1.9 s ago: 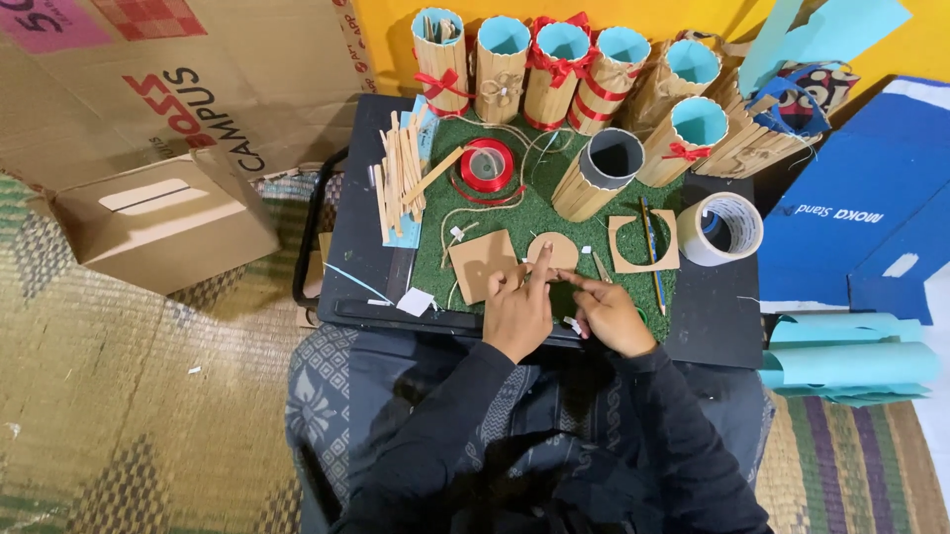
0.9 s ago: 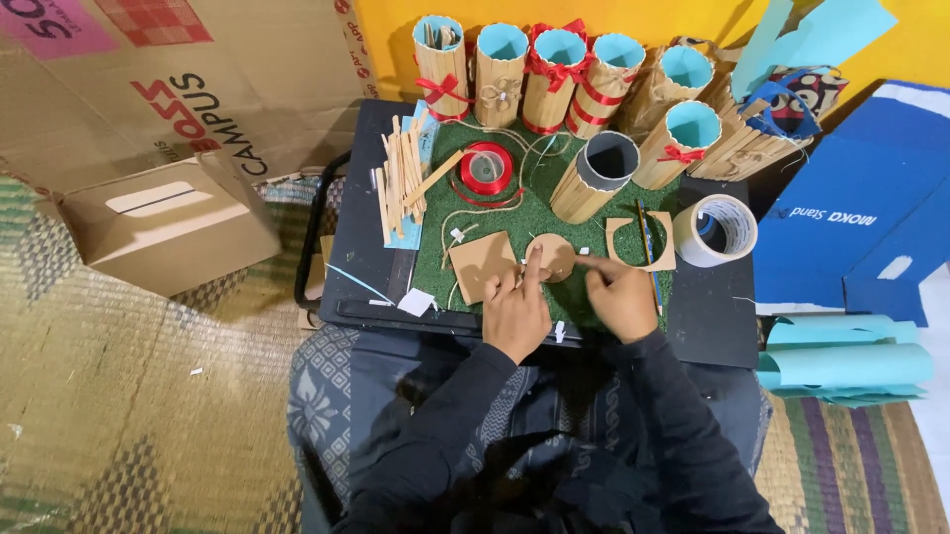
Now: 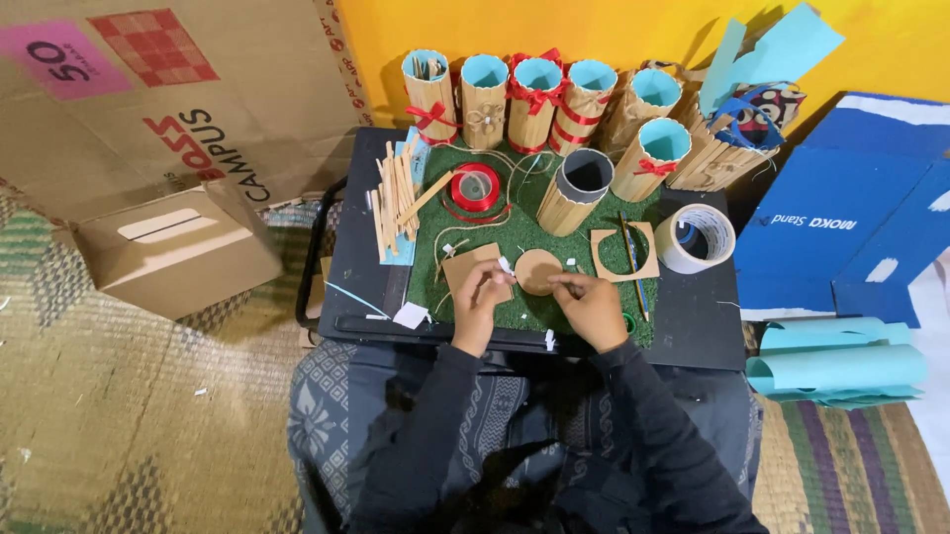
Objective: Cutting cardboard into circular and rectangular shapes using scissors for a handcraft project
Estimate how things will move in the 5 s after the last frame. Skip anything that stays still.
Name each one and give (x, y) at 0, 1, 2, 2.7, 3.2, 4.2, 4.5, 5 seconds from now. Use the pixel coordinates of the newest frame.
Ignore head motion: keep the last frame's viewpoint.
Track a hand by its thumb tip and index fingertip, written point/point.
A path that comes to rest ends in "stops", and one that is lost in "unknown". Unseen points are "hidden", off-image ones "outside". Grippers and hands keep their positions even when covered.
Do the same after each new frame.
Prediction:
stick-covered tube with gray lining: (574, 191) (574, 191) (574, 191) (575, 209) (555, 257) (585, 160) stops
small narrow strip of white tape: (506, 267) (565, 278) hidden (555, 275) stops
left hand: (503, 277)/(508, 272) (517, 282)/(517, 264) (535, 292)/(553, 276) (532, 289)/(545, 279) (534, 295)/(532, 256) (530, 279)/(523, 253) (532, 283)/(528, 262) (554, 321)/(560, 307)
right hand: (557, 290)/(552, 279) (578, 274)/(580, 278) (556, 275)/(562, 276) (560, 263)/(561, 262) (562, 286)/(569, 226) (585, 207)/(649, 167) (701, 272)/(725, 231) (687, 265)/(704, 255)

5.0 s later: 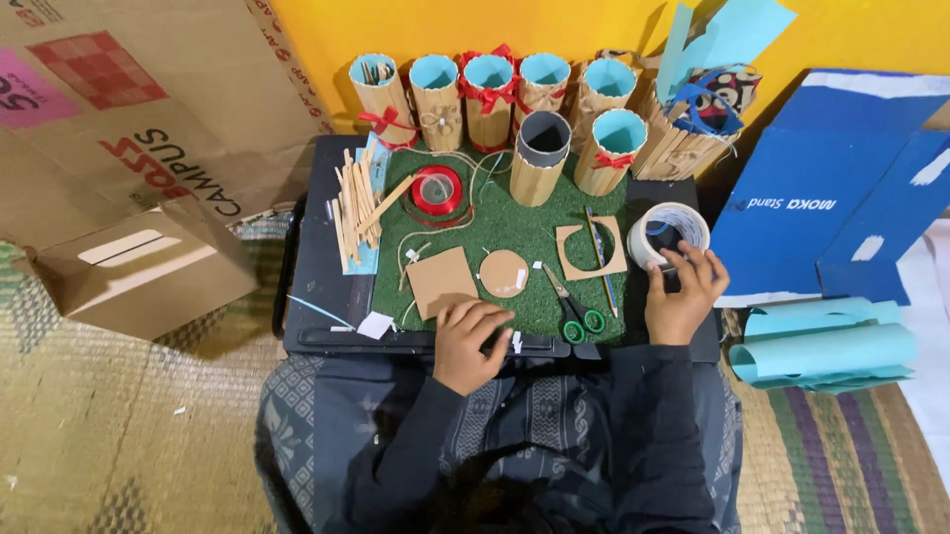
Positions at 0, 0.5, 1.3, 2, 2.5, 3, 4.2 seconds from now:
roll of white tape: (669, 239) (663, 242) (663, 242) (683, 244) (500, 455) (492, 404) (490, 388)
left hand: (512, 328)/(516, 314) (520, 348)/(515, 350) (516, 350)/(510, 353) (490, 347)/(492, 342) (497, 440)/(500, 417) (515, 436)/(502, 433) (513, 403)/(506, 396)
right hand: (648, 261)/(663, 250) (579, 298)/(581, 286) (547, 335)/(544, 339) (665, 275)/(686, 268) (542, 459)/(526, 436) (519, 392)/(508, 381) (514, 380)/(516, 392)

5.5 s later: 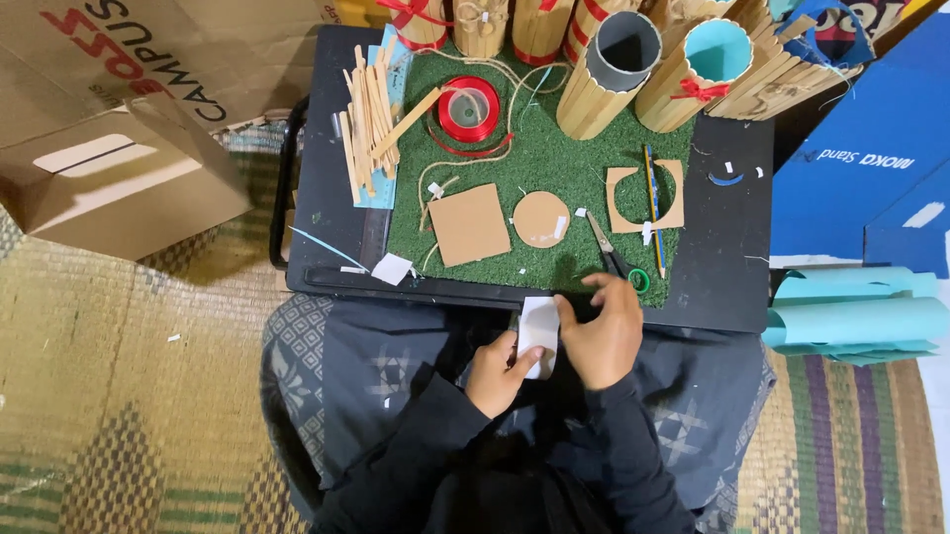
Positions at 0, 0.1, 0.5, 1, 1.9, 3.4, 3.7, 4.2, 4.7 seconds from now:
roll of white tape: (536, 340) (536, 339) (534, 342) (535, 343) (534, 359) (524, 371) stops
green-handled scissors: (612, 257) (612, 257) (612, 253) (614, 255) (626, 345) (595, 333) (603, 337) (601, 337) (579, 332)
left hand: (544, 347)/(521, 362) (542, 347)/(518, 364) (545, 347)/(518, 361) (539, 348)/(513, 328) (547, 353)/(542, 336) (544, 351)/(540, 344) (540, 349)/(537, 344) (540, 348)/(536, 348) (536, 348)/(530, 342)
right hand: (556, 303)/(584, 289) (558, 300)/(592, 282) (521, 301)/(559, 273) (568, 289)/(592, 279) (639, 399)/(621, 345) (603, 363)/(596, 344) (608, 364)/(607, 351) (607, 363)/(610, 351) (590, 364)/(585, 345)

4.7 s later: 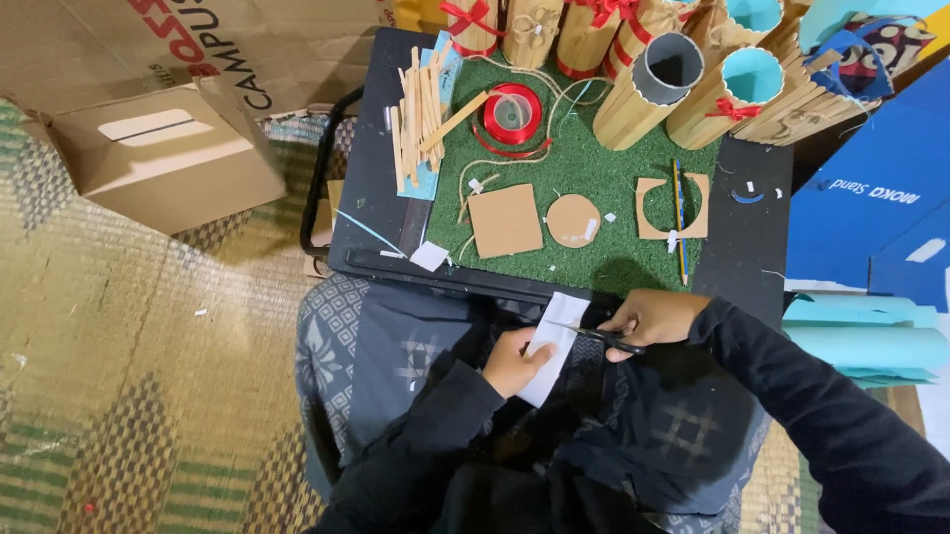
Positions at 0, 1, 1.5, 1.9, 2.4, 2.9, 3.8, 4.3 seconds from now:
roll of white tape: (543, 366) (540, 376) (532, 381) (521, 393) (503, 389) (536, 369) (731, 286) (765, 266)
green-handled scissors: (598, 335) (605, 367) (643, 411) (654, 398) (696, 360) (721, 341) (903, 425) (854, 424)
square piece of white tape: hidden (559, 349) (594, 386) (593, 380) (655, 336) (646, 339) (845, 386) (800, 387)
left hand: (556, 347)/(550, 342) (551, 368)/(541, 368) (546, 385)/(549, 383) (534, 391)/(534, 380) (510, 389)/(499, 387) (537, 371)/(536, 340) (716, 298)/(728, 244) (751, 270)/(771, 237)
right hand: (611, 364)/(605, 347) (612, 392)/(600, 371) (646, 438)/(661, 435) (678, 433)/(641, 393) (728, 409)/(704, 333) (724, 371)/(726, 311) (882, 456)/outside (821, 443)/(897, 409)

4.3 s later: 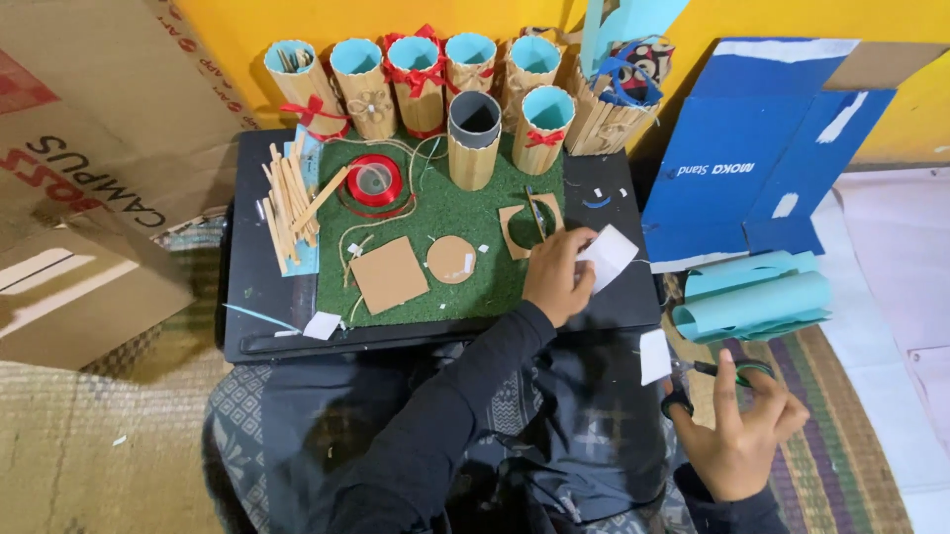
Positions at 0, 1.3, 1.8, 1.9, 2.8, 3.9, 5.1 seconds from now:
green-handled scissors: (701, 377) (574, 330) (496, 335) (497, 336) (479, 370) (468, 316) (474, 404)
square piece of white tape: (655, 356) (451, 342) (446, 357) (446, 366) (449, 354) hidden (455, 349)
left hand: (588, 266)/(592, 235) (443, 346)/(426, 358) (439, 362)/(432, 371) (442, 376)/(436, 379) (436, 349)/(439, 345) (444, 330)/(430, 343) (452, 366)/(450, 379)
right hand: (688, 401)/(719, 354) (566, 373)/(584, 295) (460, 362)/(481, 330) (460, 366)/(481, 330) (470, 369)/(469, 351) (469, 341)/(476, 310) (465, 423)/(465, 403)

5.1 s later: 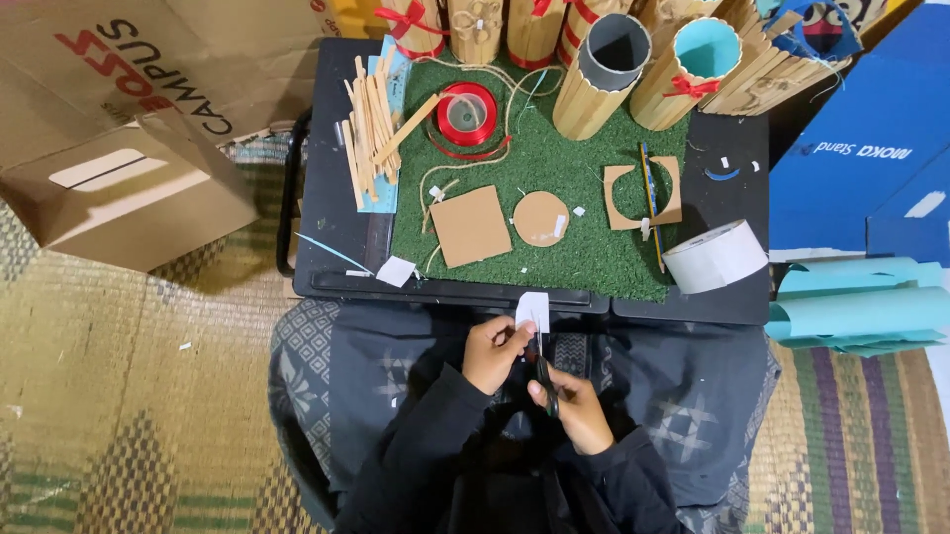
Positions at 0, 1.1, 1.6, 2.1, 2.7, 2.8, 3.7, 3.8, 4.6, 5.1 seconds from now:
green-handled scissors: (543, 371) (543, 371) (546, 367) (545, 369) (541, 370) (542, 371) (573, 387) (594, 375) (581, 335) (582, 334)
left hand: (529, 330)/(524, 343) (529, 330)/(521, 345) (529, 329)/(523, 344) (529, 330)/(523, 344) (528, 330)/(525, 341) (528, 330)/(525, 341) (524, 326)/(524, 336) (527, 327)/(520, 338) (540, 330)/(541, 334) (541, 328)/(543, 337)
right hand: (533, 390)/(532, 368) (534, 387)/(525, 381) (537, 383)/(528, 375) (535, 384)/(527, 369) (530, 385)/(524, 373) (529, 385)/(523, 373) (565, 410)/(559, 386) (588, 406)/(582, 373) (580, 367)/(589, 358) (588, 362)/(583, 344)

